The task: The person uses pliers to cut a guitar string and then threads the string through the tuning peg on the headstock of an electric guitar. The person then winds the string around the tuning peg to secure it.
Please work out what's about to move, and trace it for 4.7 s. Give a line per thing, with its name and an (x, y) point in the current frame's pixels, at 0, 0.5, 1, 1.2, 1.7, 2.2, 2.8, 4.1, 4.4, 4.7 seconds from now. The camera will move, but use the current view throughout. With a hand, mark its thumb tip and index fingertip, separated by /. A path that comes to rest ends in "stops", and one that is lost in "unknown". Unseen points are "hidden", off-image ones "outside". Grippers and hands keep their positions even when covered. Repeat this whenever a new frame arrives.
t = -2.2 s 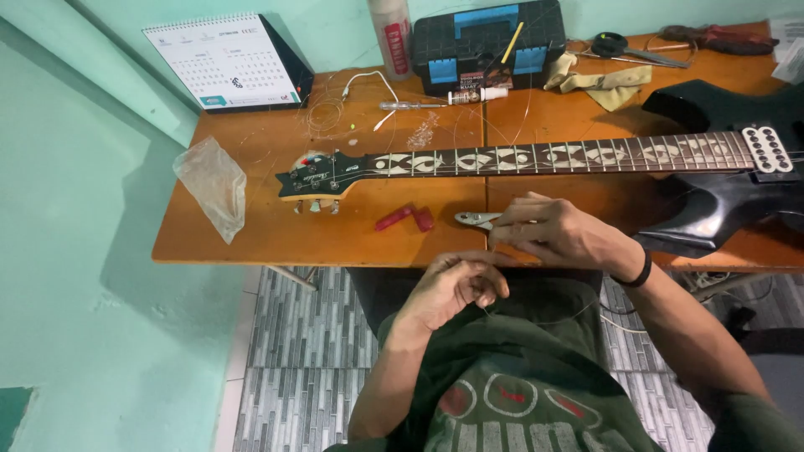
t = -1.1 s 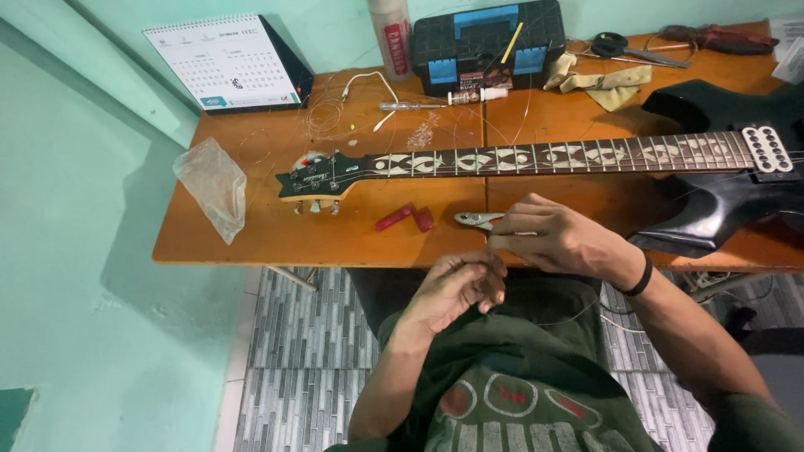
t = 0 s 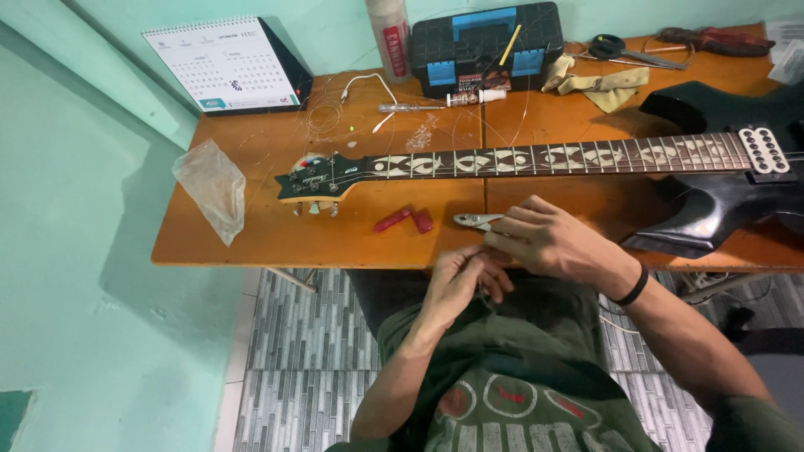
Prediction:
thin metal guitar string: (492, 309) (505, 316) (506, 303) (510, 297) (511, 311) (508, 314) (514, 302) (491, 308) stops
left hand: (485, 259)/(507, 266) (492, 272)/(516, 269) (482, 250)/(505, 248) (483, 249)/(499, 250) (479, 245)/(477, 277) (492, 268)/(525, 274) (492, 260)/(507, 268) (485, 268)/(510, 279) stops
right hand: (502, 250)/(492, 244) (511, 252)/(487, 256) (503, 237)/(485, 237) (496, 237)/(484, 235) (492, 242)/(485, 242) (513, 247)/(487, 255) (512, 236)/(493, 240) (508, 253)/(493, 256) (500, 262)/(493, 259) (506, 265)/(501, 259)

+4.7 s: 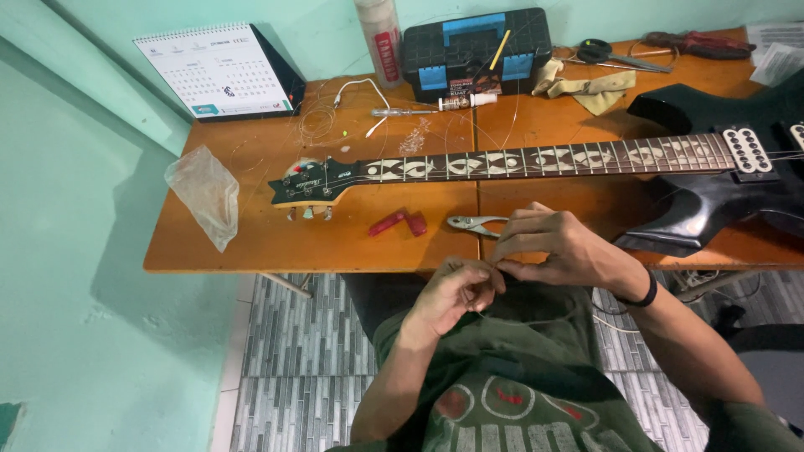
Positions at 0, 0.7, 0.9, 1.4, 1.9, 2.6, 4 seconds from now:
thin metal guitar string: (485, 316) (495, 326) (500, 333) (507, 329) (497, 327) (497, 319) (503, 314)
left hand: (487, 273)/(504, 284) (485, 273)/(501, 282) (488, 275)/(502, 282) (489, 281)/(512, 286) (491, 278)/(508, 282) (492, 272)/(514, 265) (484, 255)/(495, 245)
right hand: (499, 268)/(494, 263) (488, 264)/(490, 259) (492, 267)/(494, 259) (518, 270)/(493, 268) (503, 263)/(499, 268) (508, 252)/(505, 247) (494, 259)/(494, 256)

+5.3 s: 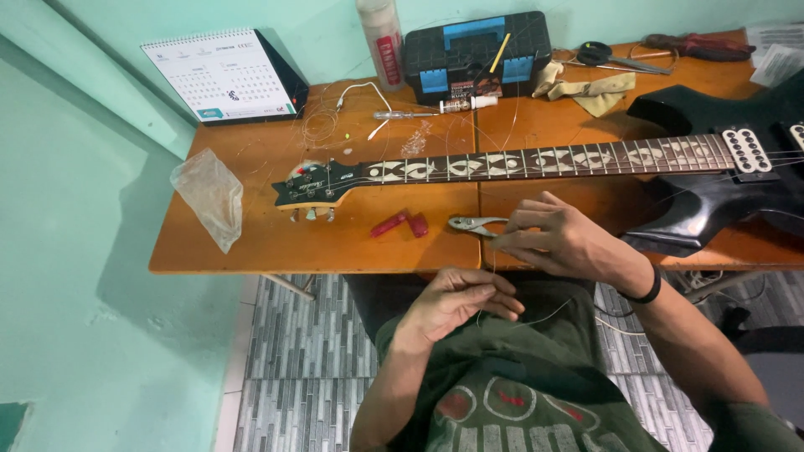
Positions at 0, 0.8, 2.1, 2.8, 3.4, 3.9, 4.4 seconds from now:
thin metal guitar string: (498, 320) (499, 314) (485, 313) (481, 318) (495, 309) (488, 290) (487, 292)
left hand: (493, 290)/(515, 289) (485, 268)/(493, 259) (482, 264)/(491, 256) (490, 269)/(493, 259) (479, 252)/(483, 245) (476, 252)/(481, 248) (479, 254)/(484, 253)
right hand: (504, 250)/(501, 252) (499, 249)/(503, 252) (494, 251)/(492, 251) (500, 253)/(493, 253) (507, 232)/(499, 243) (499, 237)/(502, 250) (503, 239)/(503, 253)

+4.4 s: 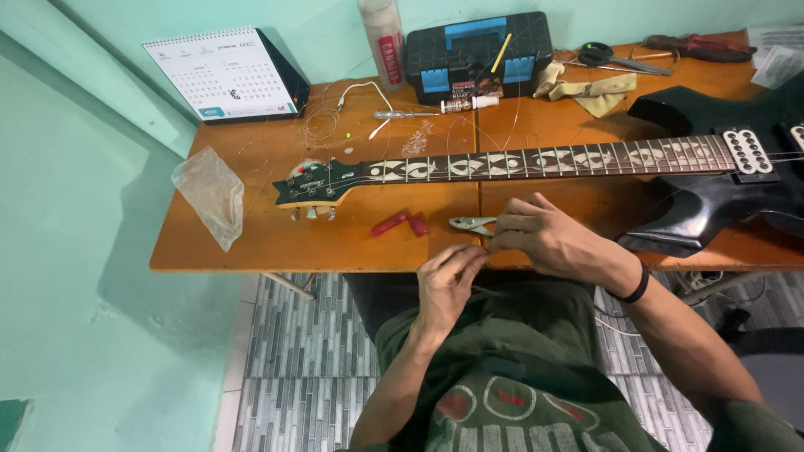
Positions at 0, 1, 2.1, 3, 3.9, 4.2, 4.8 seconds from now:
thin metal guitar string: (489, 291) (485, 315) (482, 316) (480, 318) (480, 318) (484, 323) (485, 323)
left hand: (481, 253)/(486, 252) (473, 258)/(483, 249) (482, 266)/(489, 266) (484, 270)/(494, 276) (483, 266)/(496, 268) stops
right hand: (505, 239)/(505, 253) (491, 246)/(482, 251) (497, 247)/(477, 261) (517, 274)/(481, 267) (505, 269)/(489, 269) (498, 255)/(482, 266) (493, 257)/(483, 245)

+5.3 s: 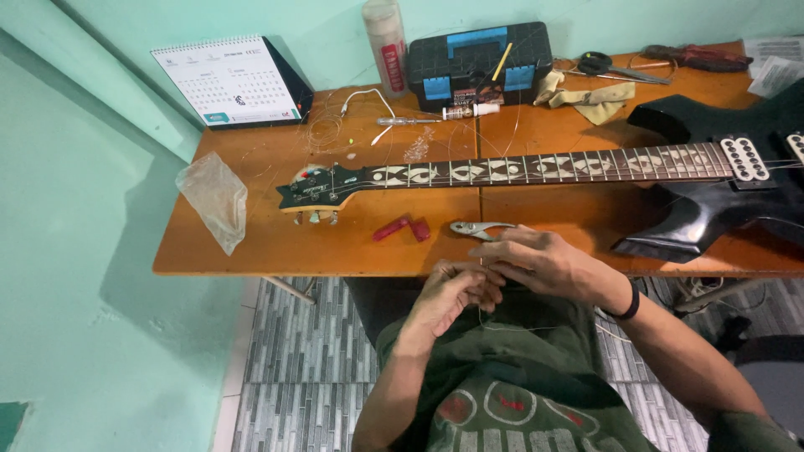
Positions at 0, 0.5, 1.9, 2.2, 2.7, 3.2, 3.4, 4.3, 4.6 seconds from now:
silver slip-joint pliers: (477, 230) (477, 230) (477, 230) (477, 230) (477, 230) (476, 228) (492, 220) (531, 310) (528, 305)
thin metal guitar string: (485, 326) (485, 318) (480, 321) (488, 324) (473, 303) (475, 302) (479, 304) (479, 323) (477, 320)
left hand: (486, 276)/(499, 280) (476, 270)/(484, 274) (481, 277)/(488, 283) (480, 274)/(484, 282) (458, 252)/(471, 246) (474, 260)/(476, 252) (470, 255)/(473, 251) (489, 263)/(487, 260) (488, 265)/(485, 264)
right hand: (494, 268)/(474, 252) (493, 265)/(485, 254) (508, 273)/(492, 272) (510, 273)/(489, 273) (503, 234)/(503, 207) (493, 252)/(491, 223) (491, 237)/(492, 213) (564, 353)/(520, 338) (561, 346)/(516, 336)

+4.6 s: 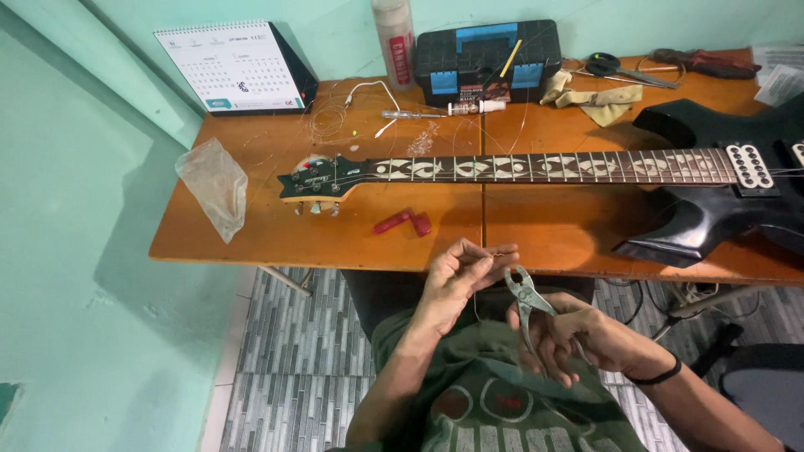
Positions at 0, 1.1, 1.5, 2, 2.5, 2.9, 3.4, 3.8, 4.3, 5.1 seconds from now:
silver slip-joint pliers: (531, 304) (528, 275) (530, 276) (532, 274) (536, 278) (536, 278) (533, 279) (526, 285) (526, 281) (531, 277)
thin metal guitar string: (477, 318) (502, 261) (503, 263) (508, 264) (516, 261) (516, 259) (514, 263) (507, 271) (508, 269) (515, 258)
left hand: (490, 263)/(487, 262) (505, 264)/(505, 263) (505, 265)/(505, 267) (508, 269)/(508, 271) (509, 269)/(506, 268) (510, 269)/(510, 263) (505, 267)/(510, 272) (522, 293)/(501, 280) (524, 286)/(501, 281) (502, 268)/(505, 271)
right hand: (561, 346)/(516, 334) (543, 309)/(536, 320) (549, 304)/(542, 307) (550, 298)/(544, 305) (528, 293)/(547, 305) (526, 289)/(547, 303) (526, 293)/(541, 301) (522, 294)/(534, 296) (528, 294)/(540, 289) (518, 289)/(540, 309)

